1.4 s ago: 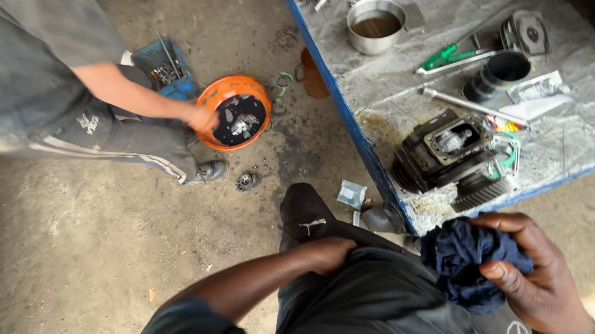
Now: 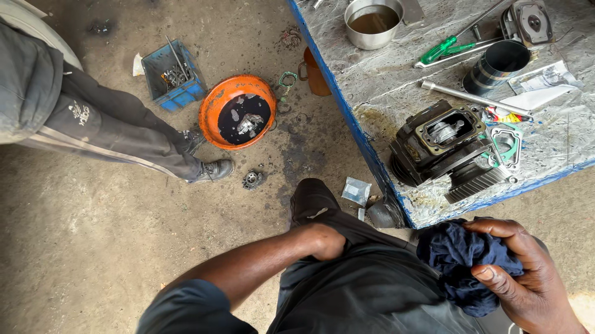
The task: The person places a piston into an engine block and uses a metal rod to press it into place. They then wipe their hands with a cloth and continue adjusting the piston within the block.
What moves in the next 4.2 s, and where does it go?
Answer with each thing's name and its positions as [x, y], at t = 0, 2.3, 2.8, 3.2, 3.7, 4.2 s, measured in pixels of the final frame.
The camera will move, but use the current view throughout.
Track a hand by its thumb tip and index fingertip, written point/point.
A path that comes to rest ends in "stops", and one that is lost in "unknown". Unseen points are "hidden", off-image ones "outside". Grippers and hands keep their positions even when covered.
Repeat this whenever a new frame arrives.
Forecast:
dark blue dotted cloth: [465, 264] [329, 207] stops
engine block with gear: [446, 150] [440, 150] [439, 143] [442, 140] [448, 138] [412, 152]
thin metal wrench: [496, 156] hidden hidden hidden hidden [469, 144]
left hand: [328, 253]/[331, 247] [121, 59]/[126, 59] unknown
right hand: [474, 269]/[477, 235] [426, 135]/[434, 132] [429, 131]/[431, 127] [426, 130]/[429, 127] [478, 100]/[481, 96] [482, 175]/[480, 174]

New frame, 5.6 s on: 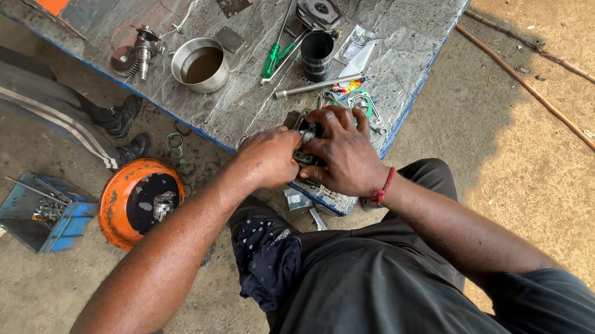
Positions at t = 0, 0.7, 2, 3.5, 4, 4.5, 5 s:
left hand: [293, 165]/[291, 149] [291, 166]/[294, 143] [301, 172]/[296, 155] [312, 125]/[303, 129] stops
right hand: [304, 179]/[306, 152] [307, 178]/[307, 154] [313, 184]/[304, 155] [349, 175]/[362, 135] stops

